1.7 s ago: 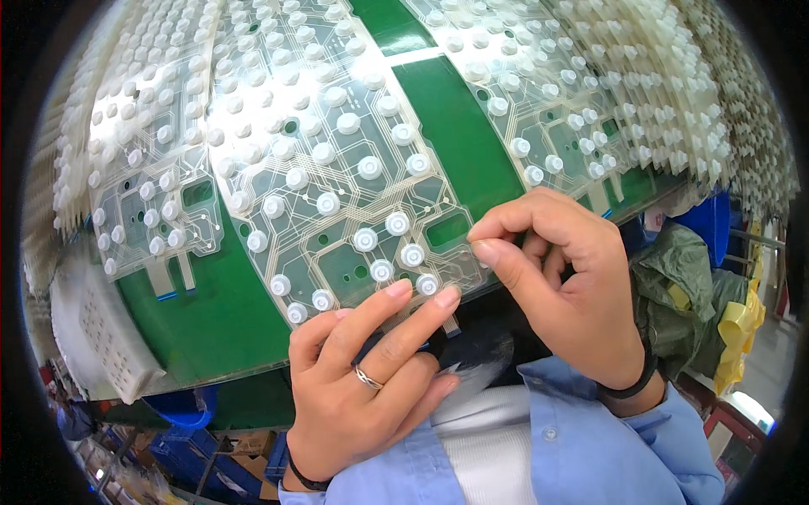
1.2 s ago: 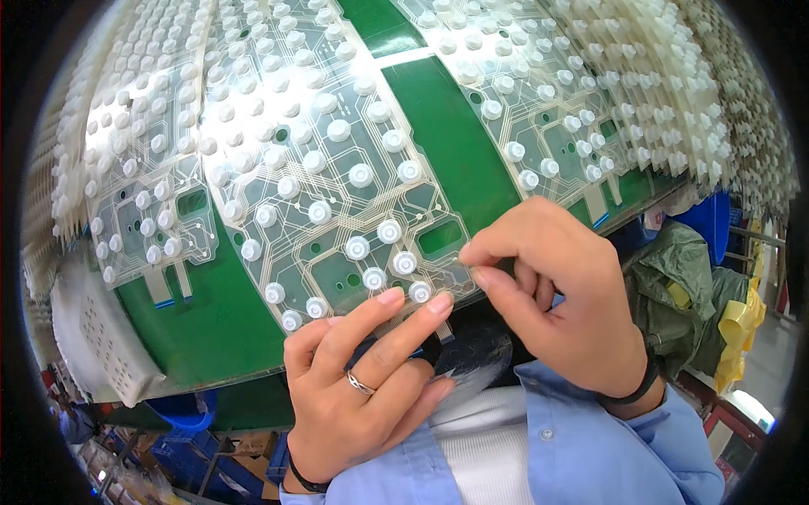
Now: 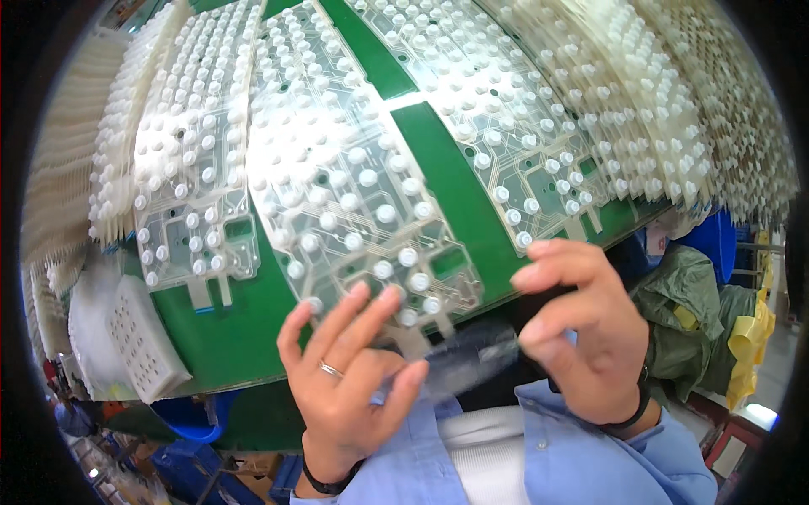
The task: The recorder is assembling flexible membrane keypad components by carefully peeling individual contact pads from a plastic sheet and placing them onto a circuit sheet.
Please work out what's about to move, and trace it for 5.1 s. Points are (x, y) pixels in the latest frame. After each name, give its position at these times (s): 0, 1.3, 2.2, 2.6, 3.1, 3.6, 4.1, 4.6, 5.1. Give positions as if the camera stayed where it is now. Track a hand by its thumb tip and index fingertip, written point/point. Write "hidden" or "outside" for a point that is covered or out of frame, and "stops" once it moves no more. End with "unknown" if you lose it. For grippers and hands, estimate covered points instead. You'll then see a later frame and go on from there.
clear plastic sheet of contact pads: (465, 359) (465, 381) (452, 390) (443, 449) (325, 369) (479, 406) (472, 426) (455, 372) (465, 366)
clear keypad circuit sheet with white domes: (339, 170) (351, 167) (345, 167) (406, 143) (483, 82) (478, 88) stops
clear keypad circuit sheet with white domes: (192, 145) (192, 145) (192, 145) (192, 145) (223, 136) (322, 178) stops
left hand: (414, 361)/(391, 377) (437, 392)/(401, 395) (418, 403)/(381, 407) (403, 448)/(373, 430) (262, 338)/(252, 334) (468, 403)/(442, 397) (480, 422)/(425, 405) (434, 386)/(398, 388) (442, 392)/(400, 394)
right hand: (519, 342)/(523, 325) (494, 261)/(495, 253) (516, 308)/(530, 309) (567, 295)/(552, 241) (606, 177)/(603, 140) (497, 405)/(491, 380) (474, 403)/(477, 394) (521, 273)/(517, 263) (474, 279)/(474, 274)

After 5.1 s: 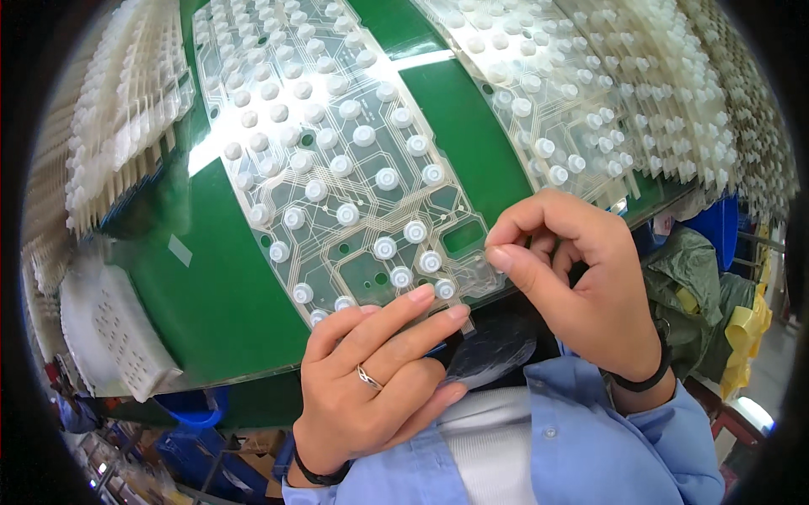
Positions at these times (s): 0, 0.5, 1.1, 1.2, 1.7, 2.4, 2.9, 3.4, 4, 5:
clear plastic sheet of contact pads: (488, 353) (486, 352) (487, 352) (488, 352) (462, 396) (492, 421) (470, 398) (468, 382) (469, 379) (477, 449)
clear keypad circuit sheet with white domes: (319, 133) (319, 133) (319, 133) (319, 133) (319, 133) (319, 133) (319, 128) (312, 132) (312, 132) (366, 129)
left hand: (462, 384)/(414, 387) (463, 383)/(415, 387) (459, 380)/(419, 383) (458, 376)/(419, 385) (473, 415)/(440, 373) (484, 406)/(458, 398) (435, 390)/(384, 391) (439, 399)/(383, 397) (440, 396)/(384, 398) (420, 460)/(380, 446)
right hand: (503, 256)/(503, 251) (501, 255)/(502, 250) (506, 271)/(498, 249) (506, 275)/(496, 245) (503, 408)/(495, 370) (498, 410)/(506, 396) (509, 236)/(507, 227) (491, 232)/(487, 226) (488, 231)/(486, 226) (571, 311)/(557, 232)

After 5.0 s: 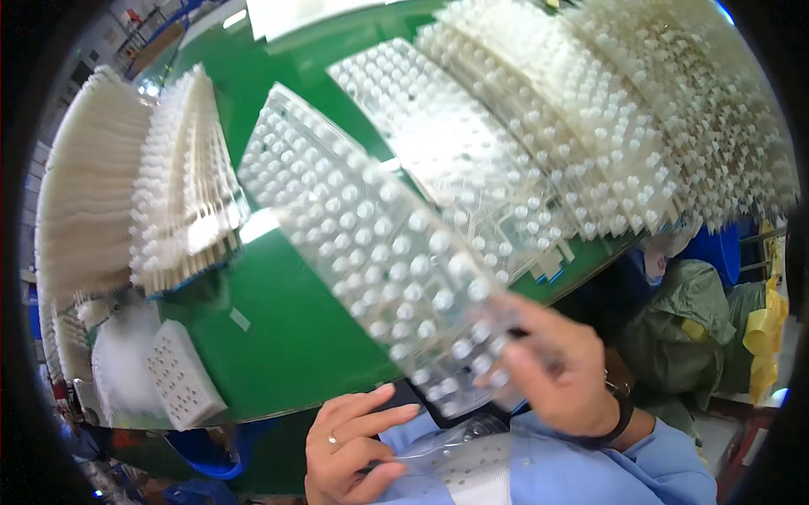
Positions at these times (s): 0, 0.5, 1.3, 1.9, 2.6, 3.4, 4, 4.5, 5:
clear plastic sheet of contact pads: (458, 457) (507, 410) (499, 416) (418, 403) (426, 405) (454, 478) (437, 467) (390, 391) (483, 415)
clear keypad circuit sheet with white domes: (453, 149) (484, 154) (524, 161) hidden hidden hidden hidden hidden hidden
clear keypad circuit sheet with white domes: (373, 246) (453, 168) (523, 147) hidden hidden hidden hidden hidden hidden
clear keypad circuit sheet with white domes: hidden hidden hidden hidden (197, 172) (263, 210) (273, 198) (316, 121) (458, 94)
clear keypad circuit sheet with white domes: hidden hidden hidden hidden hidden hidden hidden (313, 134) (344, 192)
clear keypad circuit sheet with white domes: hidden hidden hidden hidden hidden hidden hidden (244, 229) (254, 182)
left hand: (412, 460)/(385, 455) (476, 411)/(447, 408) (459, 421)/(434, 419) (383, 391)/(370, 392) (398, 389)/(384, 377) (415, 475)/(393, 467) (392, 471)/(377, 461) (336, 381)/(330, 378) (437, 401)/(419, 396)
right hand: (511, 348)/(494, 298) (552, 252)/(545, 203) (632, 275)/(635, 244) (343, 219)/(316, 146) (122, 174)/(136, 175) (304, 342)/(274, 324) (309, 340)/(278, 314) (387, 268)/(326, 242) (594, 188)/(557, 133)

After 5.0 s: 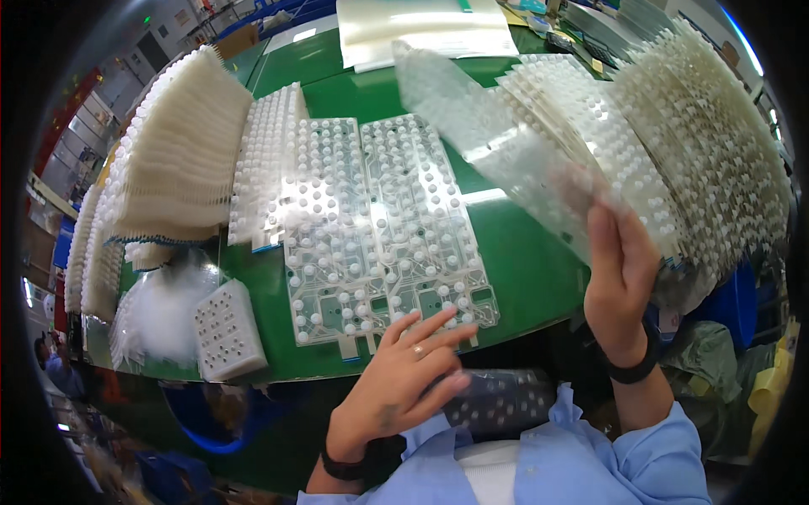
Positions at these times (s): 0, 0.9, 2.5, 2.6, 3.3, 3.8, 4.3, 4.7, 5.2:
clear plastic sheet of contact pads: (496, 399) (510, 400) (521, 372) (521, 372) (522, 374) (523, 374) (532, 368) (524, 378) (552, 366)
clear keypad circuit sheet with white domes: (506, 151) (487, 231) stops
left hand: (460, 381)/(446, 377) (494, 407)/(489, 386) (501, 385)/(482, 380) (501, 386)/(481, 380) (503, 390)/(482, 383) (504, 390)/(482, 382) (505, 384)/(483, 377) (504, 381)/(480, 383) (534, 384)/(516, 378)
right hand: (582, 216)/(561, 182) (521, 398)/(518, 383) (562, 290)/(562, 286) (562, 290)/(562, 287) (561, 291)/(561, 287) (559, 293)/(559, 286) (550, 370)/(556, 333) (555, 390)/(556, 370) (575, 313)/(574, 307)

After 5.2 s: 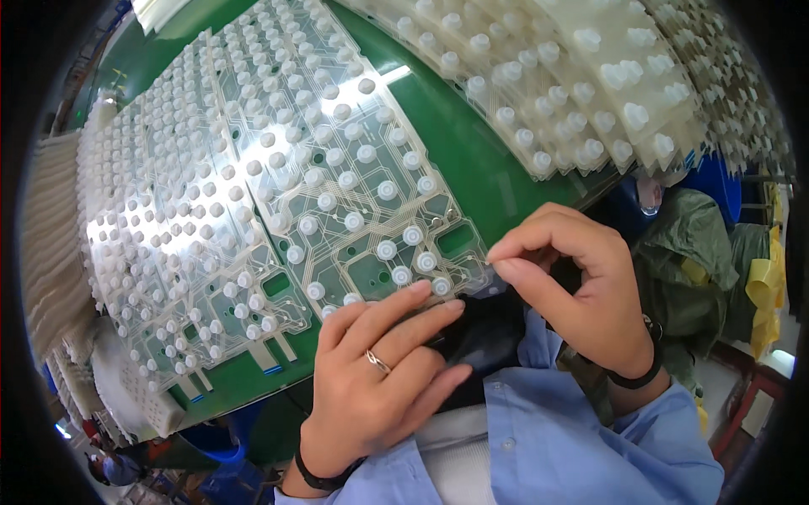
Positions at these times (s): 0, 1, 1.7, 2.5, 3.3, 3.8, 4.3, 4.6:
clear plastic sheet of contact pads: (483, 347) (479, 346) (475, 345) (389, 405) (393, 380) stops
clear keypad circuit sheet with white domes: (331, 145) (331, 145) (331, 145) (330, 110) (322, 110) stops
clear keypad circuit sheet with white domes: (196, 196) (196, 196) (196, 196) (243, 202) (251, 193) (248, 212) stops
left hand: (459, 379)/(423, 385) (456, 377)/(418, 379) (449, 375)/(418, 377) (357, 413)/(327, 410) (373, 395)/(333, 397) (377, 413)/(329, 412) stops
right hand: (507, 264)/(502, 253) (490, 256)/(484, 246) (502, 269)/(479, 246) (449, 260)/(426, 202) (414, 342)/(403, 333) (372, 279)/(367, 274) stops

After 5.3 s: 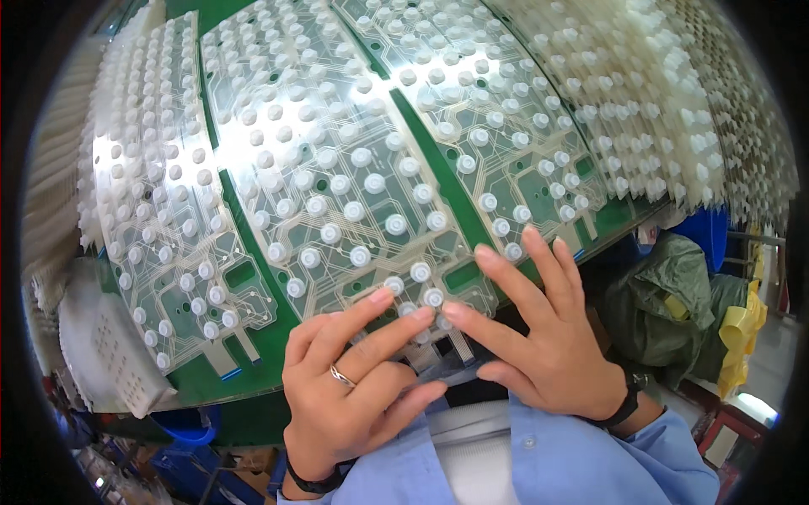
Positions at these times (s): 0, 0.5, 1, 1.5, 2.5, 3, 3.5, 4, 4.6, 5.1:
clear plastic sheet of contact pads: (453, 372) (455, 410) (490, 372) (479, 365) (477, 360) (450, 407) (347, 407) (477, 378) (456, 431) (453, 387)
clear keypad circuit sheet with white domes: (322, 158) (322, 158) (322, 158) (322, 158) (322, 158) (332, 174) (472, 46) (454, 77) stops
clear keypad circuit sheet with white domes: (162, 183) (162, 183) (162, 183) (162, 183) (162, 183) (162, 183) (144, 180) (276, 149) (282, 156) (289, 160)
left hand: (437, 387)/(388, 390) (450, 414)/(411, 419) (446, 397)/(418, 402) (444, 393)/(411, 393) (443, 393)/(415, 397) (411, 429)/(380, 428) (293, 441)/(273, 427) (438, 396)/(410, 392) (466, 420)/(428, 412) (422, 406)/(372, 406)
right hand: (486, 360)/(475, 294) (478, 415)/(475, 379) (534, 342)/(532, 331) (497, 292)/(485, 282) (495, 295)/(480, 273) (478, 353)/(474, 353) (618, 173)/(603, 127) (514, 381)/(512, 344) (483, 436)/(490, 426) (473, 275)/(475, 269)

